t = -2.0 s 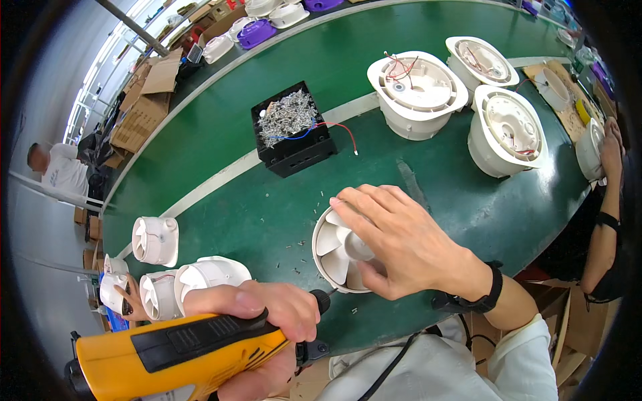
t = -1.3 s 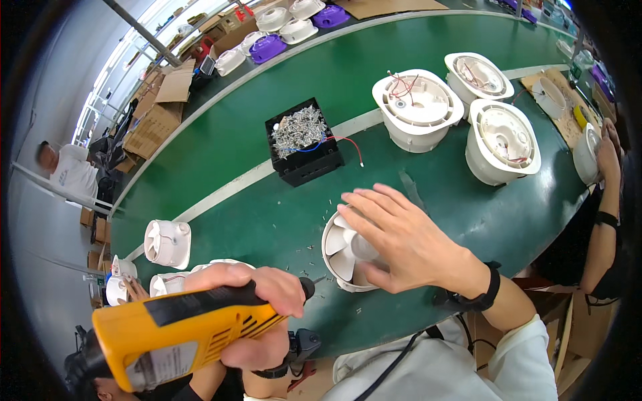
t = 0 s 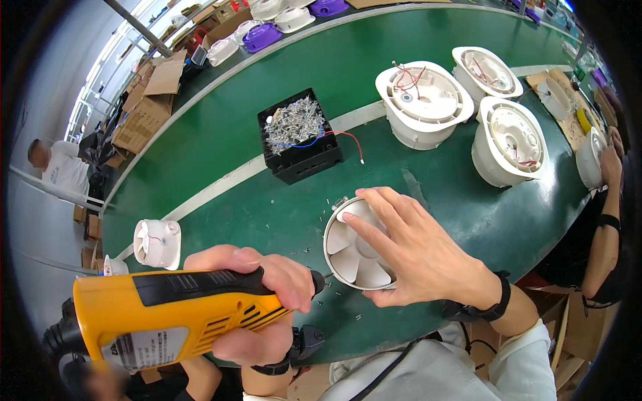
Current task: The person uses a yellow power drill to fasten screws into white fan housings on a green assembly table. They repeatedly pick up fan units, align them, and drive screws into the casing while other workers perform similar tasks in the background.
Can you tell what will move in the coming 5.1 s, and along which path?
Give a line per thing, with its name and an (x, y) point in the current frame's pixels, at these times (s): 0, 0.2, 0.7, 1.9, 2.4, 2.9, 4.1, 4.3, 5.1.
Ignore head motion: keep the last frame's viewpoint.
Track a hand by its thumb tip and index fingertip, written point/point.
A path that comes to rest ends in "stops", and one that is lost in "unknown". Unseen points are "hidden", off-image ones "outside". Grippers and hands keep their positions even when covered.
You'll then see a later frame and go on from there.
yellow power drill: (181, 309) (183, 304) (163, 309) (174, 341) (183, 338) (198, 361) (339, 239) (333, 242) (176, 337)
white fan housing: (365, 244) (365, 244) (365, 245) (374, 261) (375, 262) (374, 264) (383, 258) (384, 258) (377, 248)
left hand: (199, 373)/(234, 250) (208, 364)/(251, 251) (183, 350)/(210, 247) (199, 388)/(237, 275) (217, 385)/(252, 271) (277, 398)/(282, 274) (340, 269)/(321, 233) (334, 268)/(313, 234) (214, 301)/(172, 276)
right hand: (378, 284)/(356, 216) (377, 284)/(356, 217) (373, 285)/(358, 215) (407, 293)/(362, 230) (407, 292)/(363, 229) (406, 293)/(362, 233) (396, 241)/(405, 242) (405, 235)/(405, 220) (409, 297)/(393, 293)

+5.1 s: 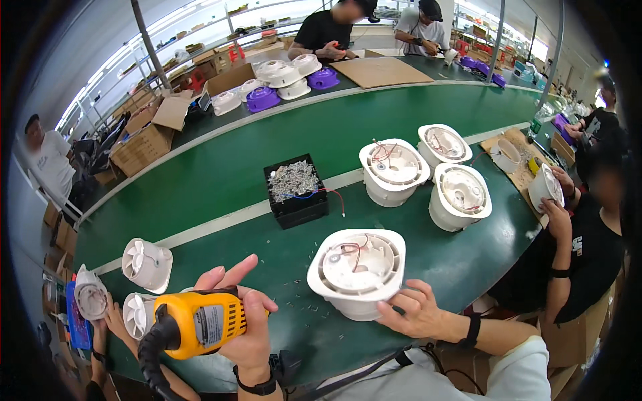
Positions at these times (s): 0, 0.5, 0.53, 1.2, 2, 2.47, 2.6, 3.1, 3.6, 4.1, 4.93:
yellow power drill: (204, 321) (190, 329) (189, 328) (184, 333) (176, 346) (177, 350) (184, 347) (188, 344) (224, 324) (251, 310) outside
white fan housing: (358, 273) (358, 265) (359, 265) (368, 260) (410, 246) (454, 265) (449, 266) (450, 264) (514, 240) (500, 175) (494, 172)
white fan housing: (209, 299) (209, 299) (209, 299) (209, 299) (209, 299) (209, 299) (209, 299) (209, 299) (209, 299) (209, 299) (201, 321)
left hand: (248, 289)/(214, 266) (235, 293)/(198, 270) (234, 292)/(198, 269) (228, 295)/(190, 272) (208, 308)/(170, 286) (196, 329)/(161, 296) (203, 330)/(170, 293) (203, 334)/(177, 297) (208, 344)/(182, 300) (210, 332)/(208, 291) outside
right hand: (385, 312)/(373, 304) (380, 307)/(374, 281) (378, 304)/(369, 277) (393, 298)/(372, 266) (425, 289)/(424, 234) (495, 275)/(473, 250) (490, 263)/(463, 248) (492, 263)/(468, 251) (501, 268)/(519, 231) (497, 192)/(499, 165) (225, 338)/(212, 328)

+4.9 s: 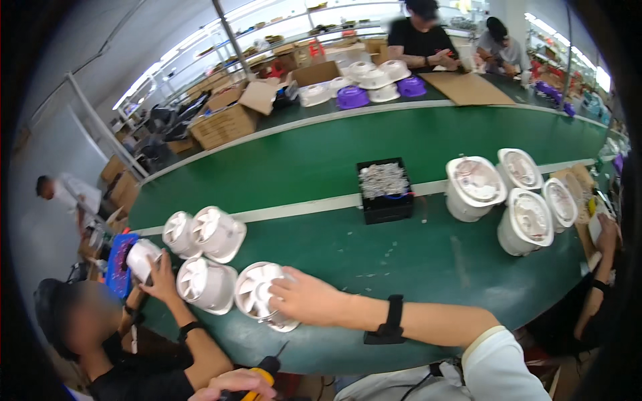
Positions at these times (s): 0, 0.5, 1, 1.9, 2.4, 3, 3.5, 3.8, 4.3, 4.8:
yellow power drill: (256, 381) (296, 345) (302, 338) (328, 321) (308, 308) (404, 305) (437, 290) (436, 285) (334, 291) (335, 276)
white fan housing: (267, 296) (394, 247) (470, 300) (417, 278) (416, 277) (408, 280) (403, 280) (405, 276) (405, 280) (416, 278)
left hand: outside/(210, 392) (240, 393)/(210, 369) (266, 366)/(232, 343) (262, 377)/(226, 342) (334, 320)/(319, 269) (426, 320)/(414, 285) (461, 313)/(438, 278) (477, 293)/(446, 267) (375, 289)/(350, 258) (375, 280)/(363, 251)
right hand: (286, 316)/(276, 304) (414, 285)/(416, 273) (459, 334)/(468, 325) (373, 359)/(377, 321) (416, 288)/(426, 243) (430, 271)/(423, 243) (427, 272)/(420, 243) (427, 272)/(421, 243) (402, 303)/(402, 248) (417, 300)/(416, 245)

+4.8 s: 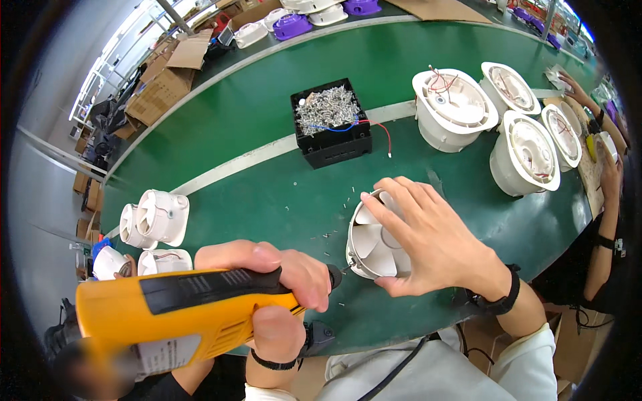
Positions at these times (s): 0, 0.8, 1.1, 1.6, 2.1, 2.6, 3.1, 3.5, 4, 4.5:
yellow power drill: (191, 316) (221, 299) (234, 300) (158, 289) (127, 277) (162, 295) (215, 399) outside outside outside
white fan housing: (386, 238) (383, 236) (383, 235) (390, 229) (392, 216) (398, 218) stops
left hand: (255, 325)/(259, 246) (279, 318)/(270, 224) (337, 309)/(313, 227) (278, 264)/(237, 197) (186, 266)/(195, 189) (152, 289)/(179, 212) outside/(163, 383) outside outside outside
right hand: (387, 273)/(377, 198) (388, 271)/(381, 198) (389, 270)/(381, 200) (394, 268)/(383, 193) (380, 252)/(384, 184) (448, 390)/(437, 379) (392, 332)/(390, 329) (376, 344)/(376, 336) (373, 345)/(375, 339) (377, 340)/(376, 332)

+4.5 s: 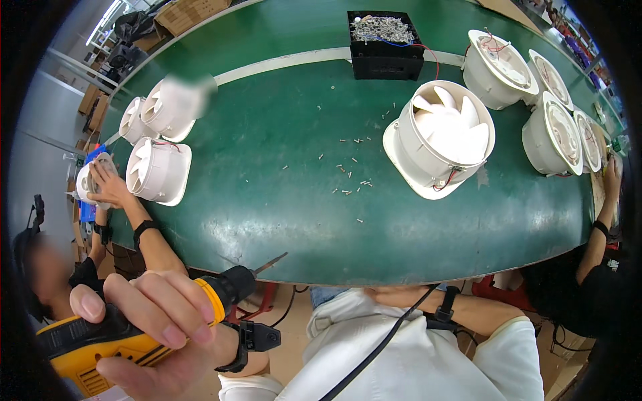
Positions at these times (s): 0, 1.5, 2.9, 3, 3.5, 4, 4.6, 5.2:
yellow power drill: (135, 336) (136, 335) (135, 336) (121, 334) (56, 217) (119, 256) (149, 28) (401, 14)
white fan housing: (439, 137) (439, 137) (439, 137) (439, 137) (439, 137) (439, 137) (439, 160) (441, 159)
left hand: (109, 379)/(94, 299) (102, 378)/(89, 295) (103, 378)/(85, 292) (98, 374)/(79, 287) (46, 242)/(84, 143) (122, 272)/(144, 213) outside/(266, 25) (520, 147)/(432, 66)
right hand: (371, 292)/(371, 283) (355, 304)/(357, 298) (366, 294)/(370, 295) (365, 292)/(366, 290) (443, 303)/(441, 289) (360, 211)/(339, 178) (433, 194)/(443, 107) (436, 168)/(449, 108)

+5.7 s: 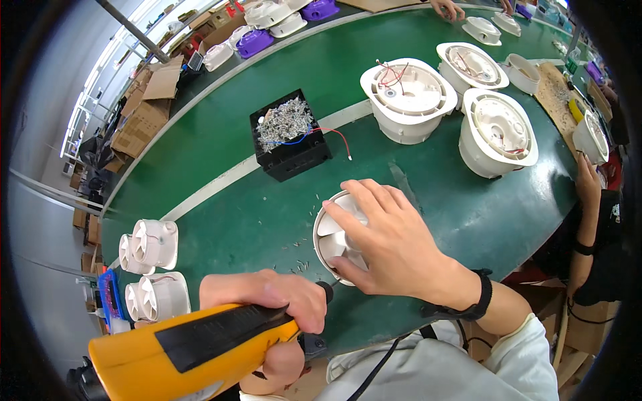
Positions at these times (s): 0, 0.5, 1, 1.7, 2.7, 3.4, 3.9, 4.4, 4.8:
yellow power drill: (196, 349) (183, 300) (174, 315) (150, 317) (154, 271) (146, 253) (157, 224) (227, 175) (181, 217)
white fan housing: (354, 239) (349, 235) (350, 224) (355, 221) (344, 235) (344, 239) (351, 228) (376, 223) (377, 224)
left hand: (281, 366)/(258, 282) (284, 291)/(246, 245) (218, 320)/(218, 266) (181, 313)/(178, 264) (210, 275)/(215, 224) (214, 250)/(209, 212) (205, 220)/(186, 203) (256, 212)/(248, 187) (223, 219)/(209, 198)
right hand: (343, 256)/(337, 208) (336, 249)/(331, 201) (330, 246)/(335, 190) (345, 256)/(321, 191) (338, 271)/(315, 212) (339, 271)/(314, 212) (363, 266)/(344, 187) (408, 185)/(407, 189) (396, 191)/(396, 202)

